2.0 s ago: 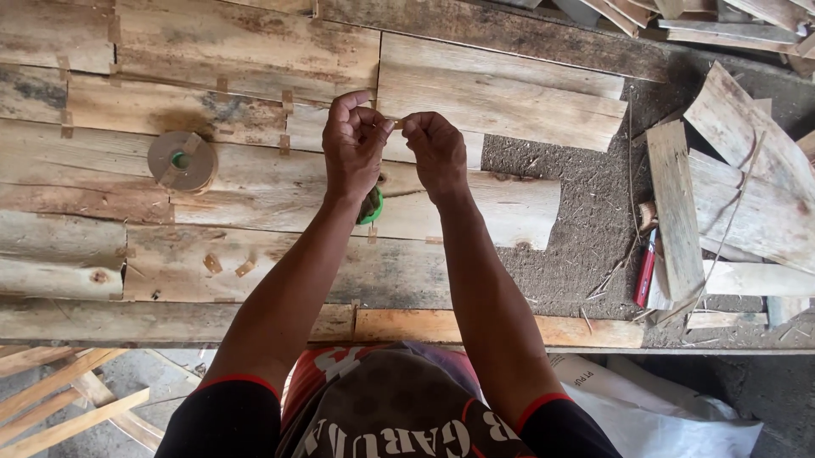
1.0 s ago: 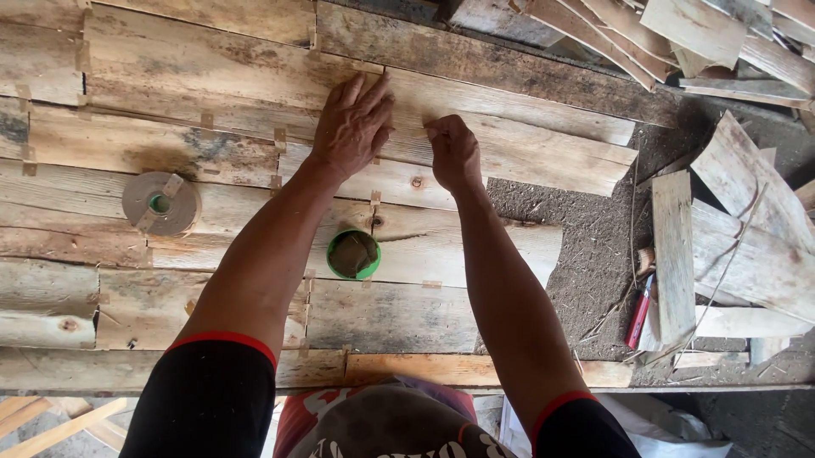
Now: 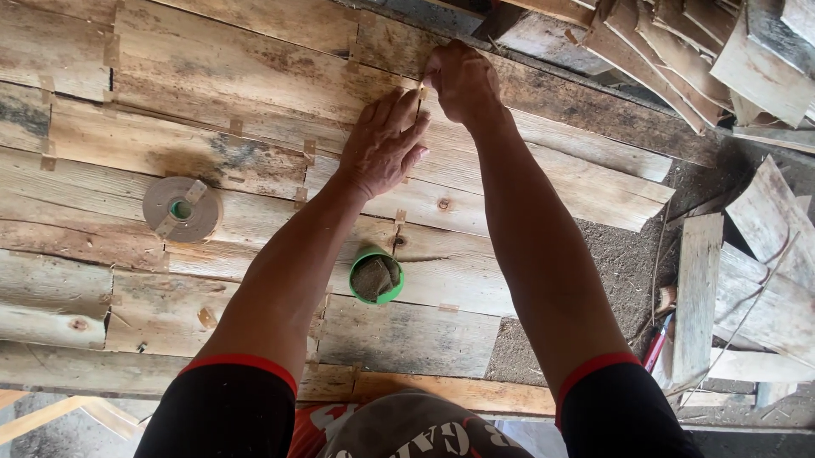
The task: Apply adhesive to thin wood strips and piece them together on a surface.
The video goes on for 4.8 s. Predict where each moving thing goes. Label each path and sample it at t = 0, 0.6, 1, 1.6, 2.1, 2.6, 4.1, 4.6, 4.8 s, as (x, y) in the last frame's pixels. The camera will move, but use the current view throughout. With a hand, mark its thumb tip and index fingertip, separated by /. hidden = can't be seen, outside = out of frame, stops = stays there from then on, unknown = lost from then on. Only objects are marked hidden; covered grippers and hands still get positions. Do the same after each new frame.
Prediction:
left hand: (425, 149)/(427, 111) (427, 147)/(425, 111) (424, 147)/(424, 110) (425, 146)/(423, 110) (425, 149)/(429, 112) (425, 150)/(427, 112) (430, 155)/(434, 115) (428, 162)/(434, 126) (438, 165)/(441, 128)
right hand: (425, 77)/(431, 74) (419, 81)/(430, 82) (426, 67)/(435, 70) (416, 68)/(439, 65) (419, 81)/(444, 54) (427, 89)/(438, 71) (421, 109)/(441, 70) (472, 201)/(473, 193) (487, 297)/(493, 289)

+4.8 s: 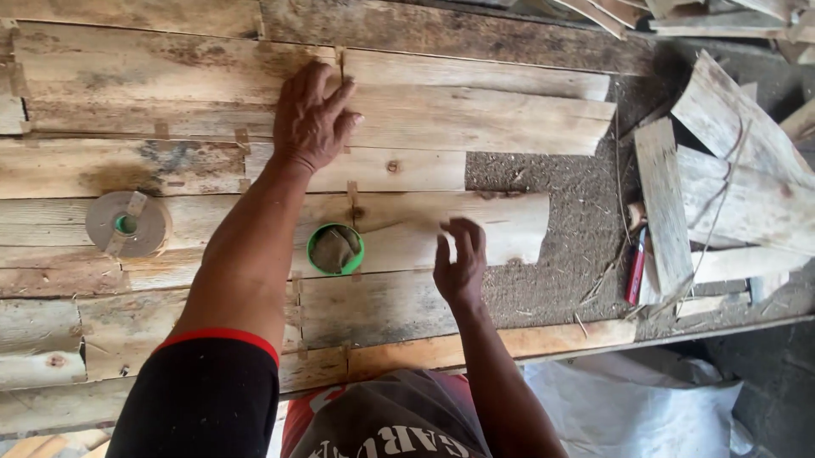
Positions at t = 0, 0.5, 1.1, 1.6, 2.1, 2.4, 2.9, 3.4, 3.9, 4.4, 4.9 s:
left hand: (362, 120)/(353, 81) (369, 111)/(347, 55) (463, 108)/(448, 53) (484, 78)/(457, 28) (485, 80)/(454, 31) (479, 83)/(450, 32) (478, 79)/(452, 29) (479, 78)/(452, 32) (479, 77)/(453, 31) (480, 81)/(450, 35) (484, 78)/(463, 31)
right hand: (442, 235)/(445, 225) (503, 316)/(510, 308) (556, 257)/(569, 248) (596, 155)/(616, 136) (585, 110)/(616, 82) (581, 110)/(616, 78) (583, 110)/(616, 77) (577, 98)/(614, 71) (543, 76)/(563, 38) stops

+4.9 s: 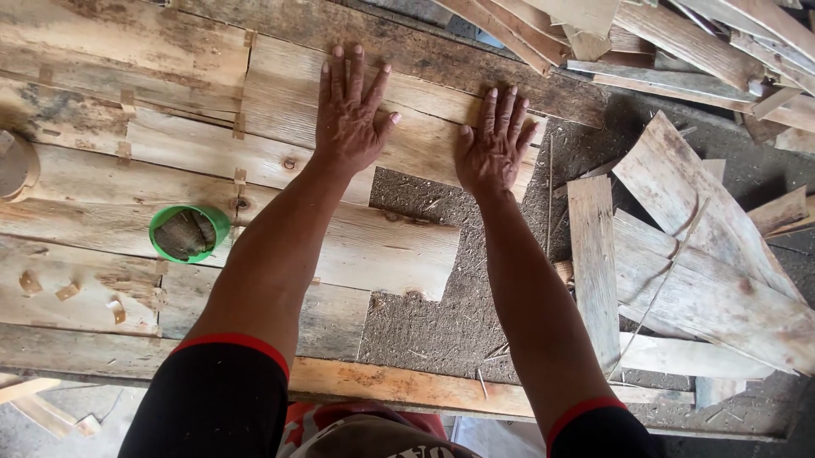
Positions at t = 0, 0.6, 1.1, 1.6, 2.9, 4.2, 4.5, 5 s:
short brown paper tape strip: (117, 309) (117, 309) (117, 309) hidden (206, 323) (192, 245) (213, 231) (228, 237)
right hand: (466, 122)/(496, 88) (473, 123)/(507, 88) (483, 322)/(514, 297) (438, 332)/(457, 312) (203, 325)/(208, 319) (214, 246)/(219, 232) (213, 243)/(224, 231) (226, 251)/(232, 240)

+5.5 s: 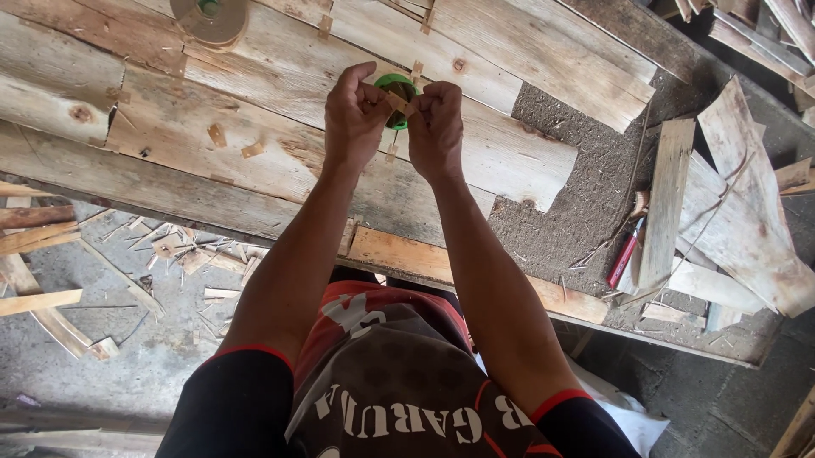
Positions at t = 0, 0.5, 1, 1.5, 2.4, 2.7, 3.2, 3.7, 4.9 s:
short brown paper tape strip: (400, 104) (402, 100) (393, 92) (415, 97) (575, 167) (575, 191) (601, 125) (612, 14) (602, 8)
left hand: (396, 99)/(375, 67) (391, 93)/(380, 63) (390, 88)/(367, 57) (405, 99)/(383, 70) (562, 74)/(571, 38) (587, 50)/outside (591, 39)/outside (595, 40)/outside (591, 38)/(610, 0)
right hand: (414, 109)/(426, 91) (415, 113)/(423, 91) (412, 137)/(403, 89) (420, 119)/(429, 99) (577, 173)/(572, 176) (577, 195)/(573, 198) (603, 131)/(597, 137) (606, 16)/(607, 20) (600, 9)/(618, 1)

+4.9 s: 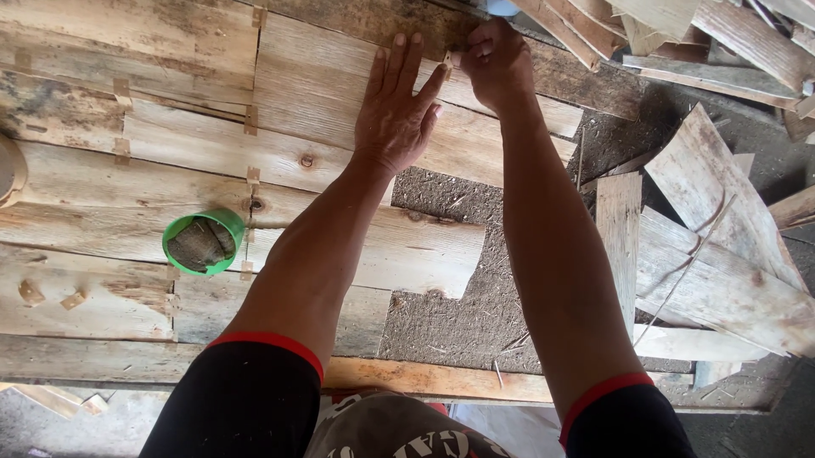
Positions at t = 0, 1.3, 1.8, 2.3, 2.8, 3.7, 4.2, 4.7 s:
left hand: (440, 102)/(447, 58) (438, 106)/(423, 47) (441, 106)/(419, 47) (439, 104)/(417, 45) (440, 105)/(418, 44) (441, 105)/(424, 47) (436, 107)/(402, 40) (375, 374)/(339, 324)
right hand: (454, 57)/(474, 43) (445, 58)/(476, 47) (438, 75)/(470, 39) (447, 54)/(474, 46) (435, 77)/(467, 47) (502, 113)/(552, 83) (498, 112)/(549, 82) (514, 107)/(559, 76)

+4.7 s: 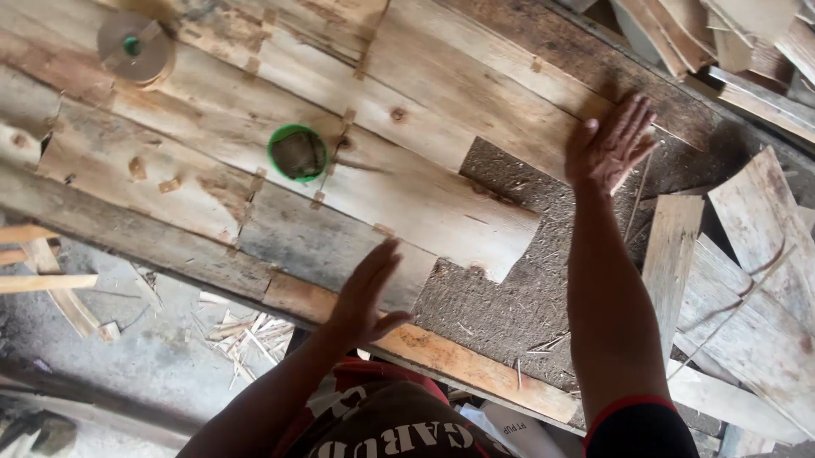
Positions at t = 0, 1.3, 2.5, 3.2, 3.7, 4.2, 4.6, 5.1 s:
short brown paper tape strip: (171, 184) (153, 191) (270, 182) (287, 144) (304, 144) (296, 152) (304, 149) (286, 137)
left hand: (413, 313)/(396, 253) (163, 192)/(147, 185) (268, 180)/(266, 182) (270, 143)/(257, 126) (302, 135)/(280, 127) (280, 141)/(264, 117) (290, 135)/(270, 108) (287, 131)/(260, 109)
right hand: (595, 111)/(642, 94) (234, 240)/(224, 222) (281, 188)/(280, 183) (314, 148)/(333, 130) (322, 151)/(342, 137) (320, 151)/(333, 135) (320, 154)/(335, 131) (322, 185)/(296, 138)

